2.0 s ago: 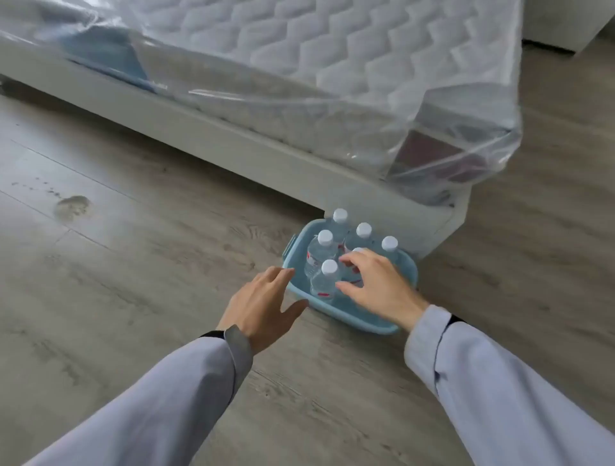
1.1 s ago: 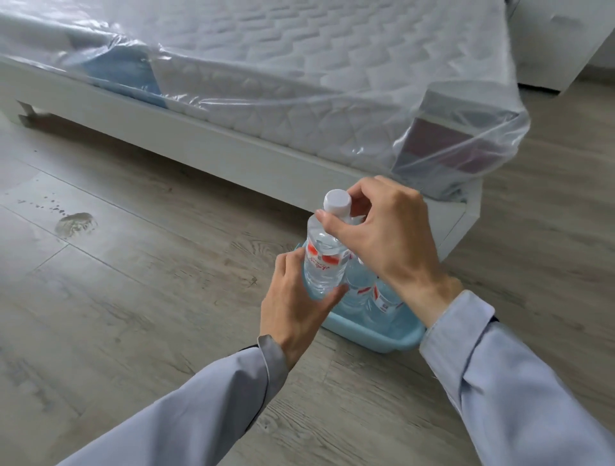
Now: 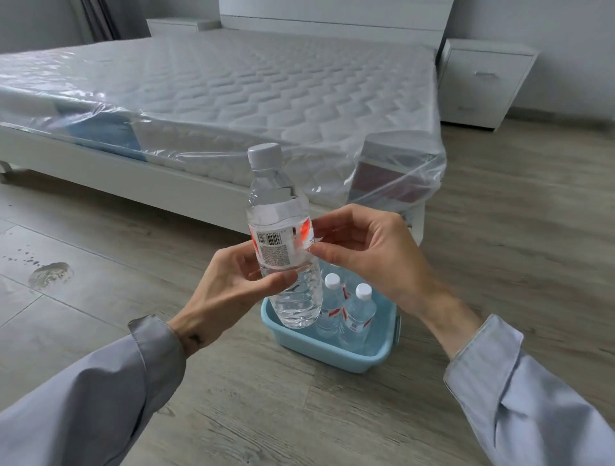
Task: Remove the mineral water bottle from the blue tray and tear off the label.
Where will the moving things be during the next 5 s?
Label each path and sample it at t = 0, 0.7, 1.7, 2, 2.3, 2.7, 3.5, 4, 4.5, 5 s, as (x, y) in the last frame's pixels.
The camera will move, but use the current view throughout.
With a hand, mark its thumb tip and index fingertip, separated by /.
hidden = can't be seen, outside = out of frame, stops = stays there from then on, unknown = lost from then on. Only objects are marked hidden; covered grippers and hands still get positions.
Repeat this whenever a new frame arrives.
clear water bottle with white cap: (283, 240) (279, 224) (298, 274) (275, 268) (285, 274) (259, 261) (263, 331) (266, 352) (261, 354) (263, 349)
red and white bottle label: (283, 244) (279, 232) (286, 228) (319, 227) (333, 245) (346, 246) (413, 395) (388, 383) (391, 387) (391, 387)
left hand: (292, 274)/(296, 247) (300, 258)/(283, 231) (314, 311)/(287, 281) (299, 293)/(272, 266) (300, 299)/(278, 276) (282, 288)/(259, 265) (278, 355)/(256, 334) (279, 378)/(259, 359) (280, 374)/(259, 355) (275, 376)/(253, 354)
right hand: (313, 252)/(313, 224) (300, 224)/(307, 218) (292, 198)/(290, 200) (337, 211)/(341, 215) (353, 234)/(354, 236) (397, 235)/(397, 237) (415, 363)/(410, 365) (405, 389)/(402, 380) (398, 347)/(396, 342) (354, 297)/(365, 287)

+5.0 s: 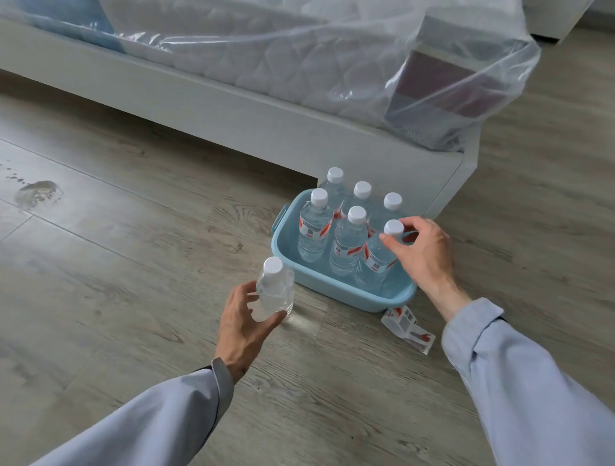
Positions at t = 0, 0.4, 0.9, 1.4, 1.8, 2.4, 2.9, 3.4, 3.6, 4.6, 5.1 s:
clear water bottle with white cap: (276, 290) (296, 335) stops
clear water bottle with white cap: (380, 257) (393, 256) (439, 245) (411, 222) (434, 216) (433, 186) (428, 169) (414, 178) (406, 182) (393, 190) (386, 189)
red and white bottle label: (378, 261) (390, 261) (427, 257) (400, 235) (417, 227) (415, 186) (400, 180) (399, 190) (394, 193) (384, 202) (379, 200)
left hand: (286, 314)/(262, 290) (353, 324)/(338, 316) (424, 276)/(389, 236) (391, 270)/(383, 224) (395, 268)/(395, 219) (420, 235)/(394, 191) (399, 230)/(390, 176) (396, 240)/(388, 185) (392, 242)/(380, 188) (381, 245)/(365, 194) (375, 245)/(362, 194)
right hand: (381, 235)/(394, 225) (394, 224)/(411, 217) (425, 167)/(451, 174) (445, 187)/(418, 172) (428, 228)/(409, 162) (381, 197)/(416, 132) (433, 159)/(444, 129) (455, 147)/(450, 146) (446, 149)/(447, 149) (441, 158)/(439, 166) (419, 195)/(433, 166)

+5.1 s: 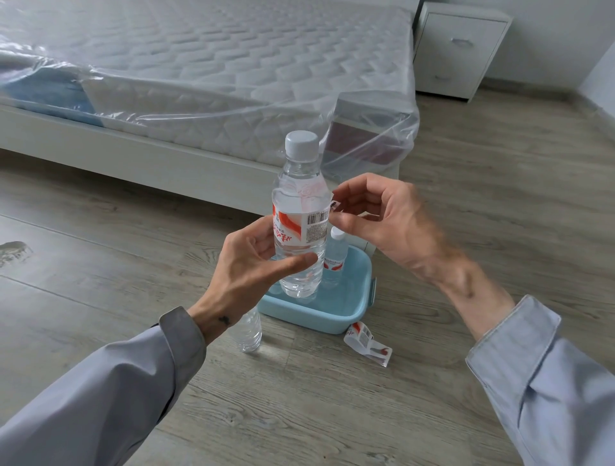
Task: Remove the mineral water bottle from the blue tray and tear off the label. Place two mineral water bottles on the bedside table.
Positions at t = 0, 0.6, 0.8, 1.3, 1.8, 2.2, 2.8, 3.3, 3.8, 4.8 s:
clear water bottle with white cap: (248, 331) (248, 331) (248, 331) (248, 331) (248, 331) (248, 331) (248, 331) (248, 331) (248, 331) (263, 270)
clear water bottle with white cap: (301, 217) (287, 215) (297, 234) (303, 263) (283, 256) (303, 283) (316, 305) (310, 321) (304, 335) (337, 283)
red and white bottle label: (302, 226) (298, 222) (288, 231) (363, 219) (439, 299) (421, 335) (381, 321) stops
left hand: (308, 260)/(298, 225) (305, 250)/(286, 222) (309, 266)/(287, 236) (319, 297)/(297, 261) (300, 285)/(279, 256) (312, 312)/(294, 283) (327, 332)/(310, 302) (319, 348)/(301, 321) (269, 363)/(257, 356) (286, 305)/(266, 260)
right hand: (328, 220)/(331, 200) (329, 222)/(338, 221) (301, 223)/(308, 221) (378, 181)/(387, 181) (438, 266)/(440, 267) (417, 305)/(415, 300) (406, 331)/(403, 318) (311, 355)/(314, 317) (296, 356)/(306, 323) (320, 308)/(340, 276)

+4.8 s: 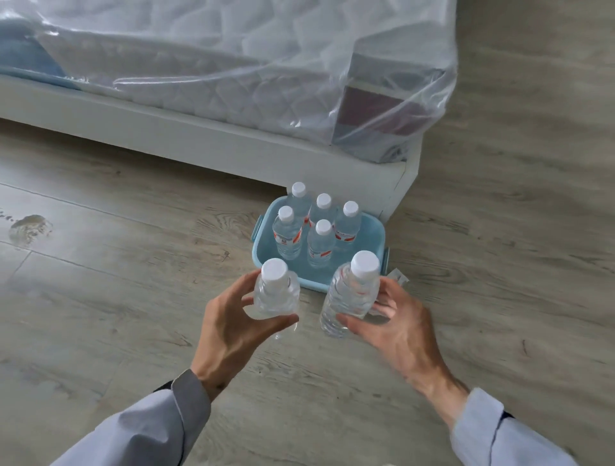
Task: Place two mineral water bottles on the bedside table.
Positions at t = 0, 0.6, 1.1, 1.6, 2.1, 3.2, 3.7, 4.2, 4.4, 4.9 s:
clear water bottle with white cap: (276, 296) hidden hidden hidden hidden outside outside outside outside outside
clear water bottle with white cap: (351, 294) hidden hidden hidden hidden outside outside outside outside outside

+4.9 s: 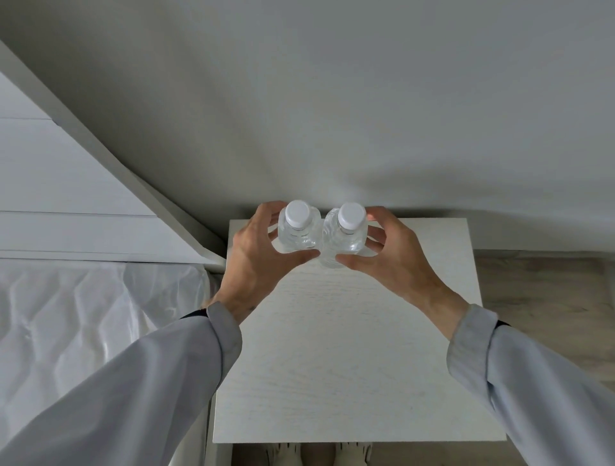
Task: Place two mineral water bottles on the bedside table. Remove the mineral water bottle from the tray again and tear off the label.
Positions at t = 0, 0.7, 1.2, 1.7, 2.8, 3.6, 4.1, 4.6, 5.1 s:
clear water bottle with white cap: (300, 228) (299, 231) (302, 232) (304, 231) (285, 235) stops
left hand: (319, 255)/(290, 211) (310, 263)/(289, 217) (311, 262)/(290, 216) (311, 261)/(290, 215) (307, 259)/(275, 196) unknown
right hand: (337, 260)/(351, 216) (342, 263)/(349, 217) (338, 263)/(345, 215) (339, 260)/(351, 212) (348, 261)/(370, 205) unknown

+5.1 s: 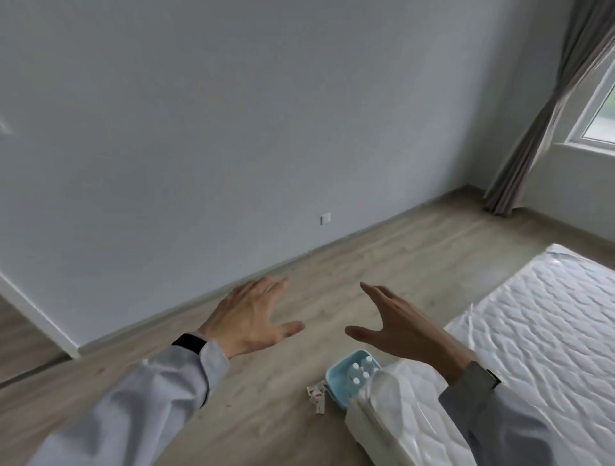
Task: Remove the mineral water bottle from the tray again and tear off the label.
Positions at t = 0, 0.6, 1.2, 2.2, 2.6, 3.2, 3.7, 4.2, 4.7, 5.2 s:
clear water bottle with white cap: (356, 371) (356, 371) (356, 371) (356, 371) (356, 371) (349, 359) (348, 341) (356, 334) stops
left hand: (303, 320)/(287, 273) (285, 217)/(293, 201) (355, 199)/(373, 193) (364, 289)/(381, 297) (357, 334)/(369, 342) (346, 348)/(356, 354) (339, 338)/(347, 341) (344, 327)/(351, 334) (344, 321)/(349, 330) (343, 322)/(350, 330)
right hand: (346, 327)/(362, 277) (309, 234)/(338, 224) (358, 218)/(386, 224) (349, 304)/(359, 317) (351, 352)/(359, 363) (351, 354)/(355, 359) (351, 328)/(352, 334) (346, 329)/(352, 329) (343, 320)/(349, 325) (346, 327)/(348, 330)

